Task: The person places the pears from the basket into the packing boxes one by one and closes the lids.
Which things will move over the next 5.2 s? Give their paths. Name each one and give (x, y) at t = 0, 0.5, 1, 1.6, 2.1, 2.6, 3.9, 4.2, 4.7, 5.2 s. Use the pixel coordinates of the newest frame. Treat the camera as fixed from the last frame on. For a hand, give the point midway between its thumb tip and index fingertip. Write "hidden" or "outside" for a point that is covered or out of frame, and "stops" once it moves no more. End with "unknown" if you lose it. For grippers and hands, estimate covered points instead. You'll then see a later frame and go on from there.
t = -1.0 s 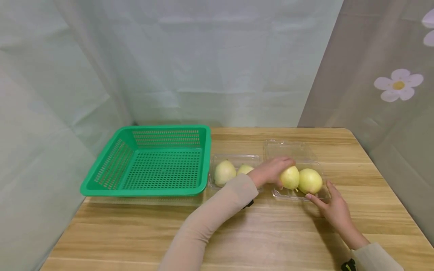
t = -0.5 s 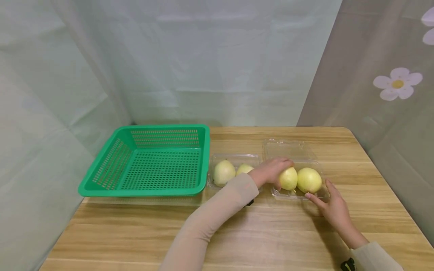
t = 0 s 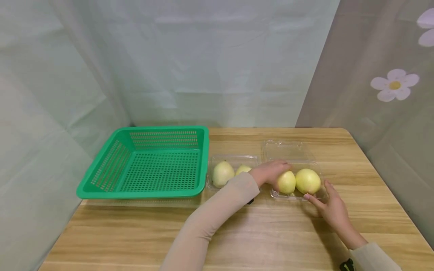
left hand: (279, 183) (281, 184) (282, 180) (280, 160) (270, 146) (262, 140) (257, 138) (256, 138) (257, 134) (264, 134)

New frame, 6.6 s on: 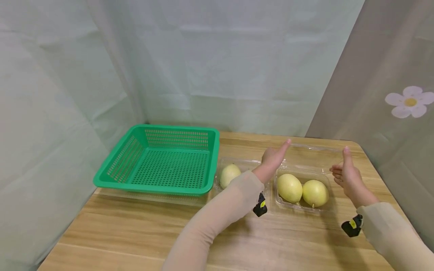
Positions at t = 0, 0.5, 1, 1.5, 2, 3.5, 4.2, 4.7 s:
clear plastic clamshell box: (305, 179) (305, 181) (305, 184) (306, 186) stops
left hand: (277, 147) (274, 150) (277, 157) (275, 166) (279, 175) (281, 202) stops
right hand: (334, 159) (337, 162) (339, 166) (340, 178) (338, 189) (331, 198) (325, 205) (325, 205)

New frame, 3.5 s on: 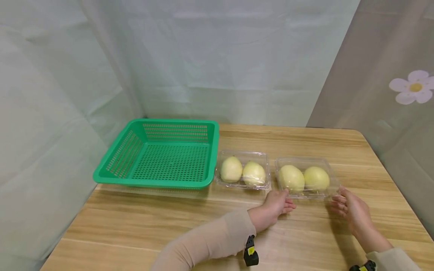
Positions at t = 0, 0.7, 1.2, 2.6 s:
right hand: (332, 188) (326, 195) (326, 195) unknown

